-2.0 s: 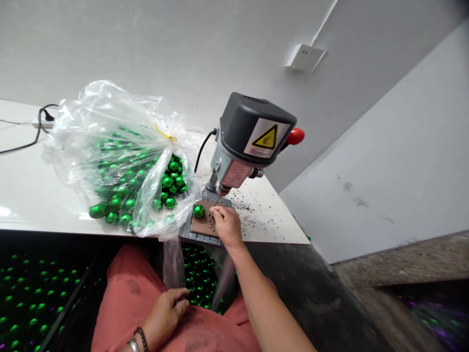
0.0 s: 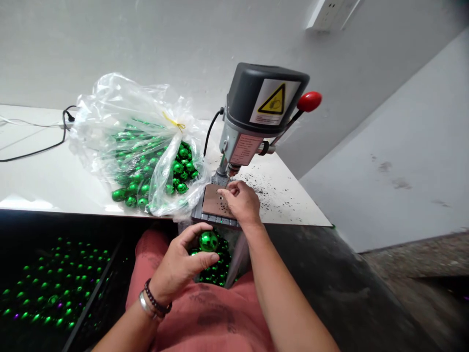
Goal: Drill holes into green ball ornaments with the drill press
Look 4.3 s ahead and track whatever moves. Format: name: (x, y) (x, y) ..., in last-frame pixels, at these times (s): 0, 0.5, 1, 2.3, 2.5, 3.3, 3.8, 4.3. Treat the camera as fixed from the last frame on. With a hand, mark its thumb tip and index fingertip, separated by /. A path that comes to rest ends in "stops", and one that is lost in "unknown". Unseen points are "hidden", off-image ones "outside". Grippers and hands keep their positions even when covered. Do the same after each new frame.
shiny green ball ornament: hidden hidden hidden hidden hidden (215, 197) (194, 201) (210, 206)
shiny green ball ornament: hidden hidden hidden hidden hidden (206, 213) (184, 219) (203, 224)
left hand: (217, 254)/(211, 229) (221, 252)/(218, 229) (218, 251)/(216, 233) (183, 179)/(186, 179) (186, 185)/(183, 183) (219, 198)/(215, 191) (191, 196)/(189, 190) (214, 206)/(207, 199)
right hand: (221, 188)/(227, 186) (225, 184)/(224, 185) (230, 195)/(232, 203) (236, 209)/(232, 209) (241, 219)/(237, 219) (252, 219)/(248, 217) (249, 241)/(245, 241) (246, 248)/(240, 248)

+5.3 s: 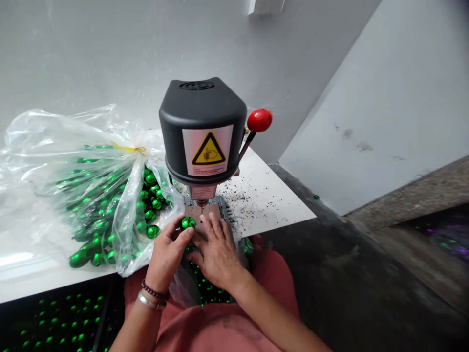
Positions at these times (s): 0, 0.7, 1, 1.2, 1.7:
shiny green ball ornament: (188, 225) (198, 218) (201, 220) stops
left hand: (192, 228)/(187, 215) (201, 220)/(199, 212) (202, 224)/(200, 212) (203, 221)/(201, 215) (207, 224)/(203, 216)
right hand: (194, 254)/(192, 227) (242, 241)/(237, 234) (246, 241)/(241, 235) (248, 243)/(242, 236) (247, 224)/(244, 213)

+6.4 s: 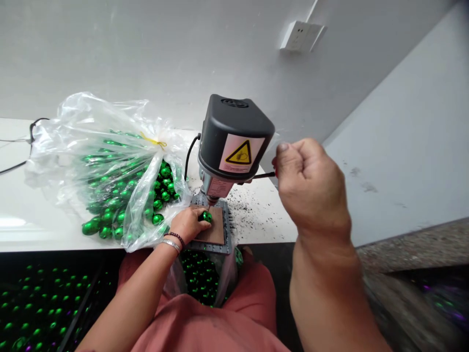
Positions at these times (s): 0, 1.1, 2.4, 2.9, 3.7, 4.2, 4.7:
drill press feed lever with red knob: (289, 174) (279, 209) (270, 221) (284, 171) (285, 174) (287, 174) (284, 144)
shiny green ball ornament: hidden hidden hidden hidden (191, 234) (196, 221) (192, 217)
left hand: (208, 224)/(206, 215) (209, 224)/(205, 215) (209, 224)/(206, 217) (205, 231)/(202, 216) (185, 216)/(195, 224) (199, 219)/(196, 215) (194, 219)/(192, 210)
right hand: (279, 144)/(280, 167) (267, 196)/(268, 203) (259, 211)/(260, 212) (284, 146)/(279, 165) (289, 148)/(278, 167) (289, 152)/(280, 171) (285, 122)/(283, 142)

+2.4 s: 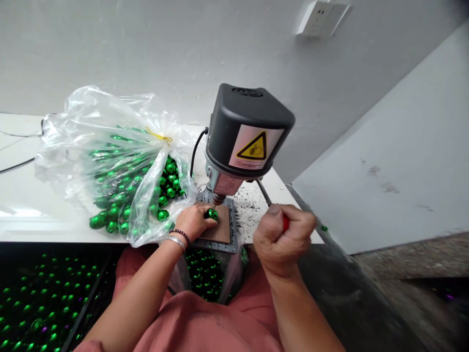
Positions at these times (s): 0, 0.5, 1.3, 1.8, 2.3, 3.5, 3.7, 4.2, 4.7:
drill press feed lever with red knob: (283, 222) (303, 167) (304, 171) (306, 171) (302, 137) (300, 132) (309, 153) (297, 208) (289, 217)
shiny green ball ornament: hidden hidden (196, 232) (201, 218) (197, 215) (211, 213) stops
left hand: (214, 221)/(211, 214) (210, 229)/(207, 214) (190, 213)/(200, 221) (205, 217)/(202, 212) (200, 216)/(197, 207) (215, 220)/(210, 207) stops
right hand: (270, 211)/(272, 212) (303, 139)/(296, 160) (310, 141)/(295, 163) (310, 145)/(298, 167) (305, 111)/(302, 135) (303, 108)/(305, 133) (316, 125)/(304, 150) (281, 195)/(284, 203) (273, 204)/(278, 208)

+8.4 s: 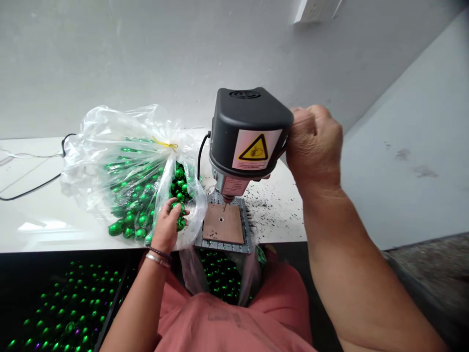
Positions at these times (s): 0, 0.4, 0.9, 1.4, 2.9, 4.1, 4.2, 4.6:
drill press feed lever with red knob: (299, 130) (302, 128) (303, 128) (305, 125) (298, 217) (309, 147) stops
shiny green ball ornament: hidden (203, 219) (216, 212) (223, 215) (225, 216) (229, 272) (229, 304) hidden
shiny green ball ornament: hidden (192, 241) hidden hidden hidden hidden hidden (212, 229)
right hand: (297, 107)/(295, 132) (296, 107)/(299, 132) (299, 104)/(303, 130) (299, 105)/(309, 130) (283, 209)/(286, 211) (307, 120)/(302, 144) stops

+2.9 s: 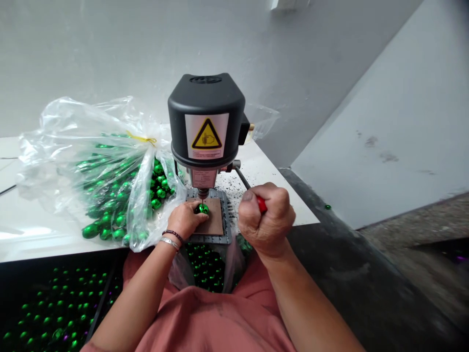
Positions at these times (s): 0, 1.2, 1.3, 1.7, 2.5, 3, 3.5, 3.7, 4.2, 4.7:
drill press feed lever with red knob: (259, 204) (267, 134) (267, 133) (268, 134) (271, 139) (275, 160) (263, 198) (262, 203) (259, 209) (267, 141)
shiny green ball ornament: (203, 209) (204, 262) (202, 293) hidden hidden hidden hidden hidden hidden hidden
shiny green ball ornament: hidden hidden hidden (188, 223) (200, 209) (202, 209) (203, 210) (203, 210) (203, 210) (201, 213)
left hand: (207, 215)/(204, 210) (208, 248)/(206, 232) (199, 225)/(200, 228) (195, 224)/(192, 214) (204, 214)/(202, 202) (208, 216)/(206, 203) (207, 216)/(205, 203) (207, 216)/(206, 202) (207, 216)/(206, 203) (204, 220)/(203, 205)
right hand: (247, 197)/(248, 199) (262, 106)/(260, 131) (261, 106)/(259, 130) (259, 108)/(261, 133) (265, 111)/(268, 136) (258, 146)/(263, 160) (248, 191)/(251, 195) (247, 195)/(249, 195) (243, 207)/(245, 203) (261, 118)/(256, 140)

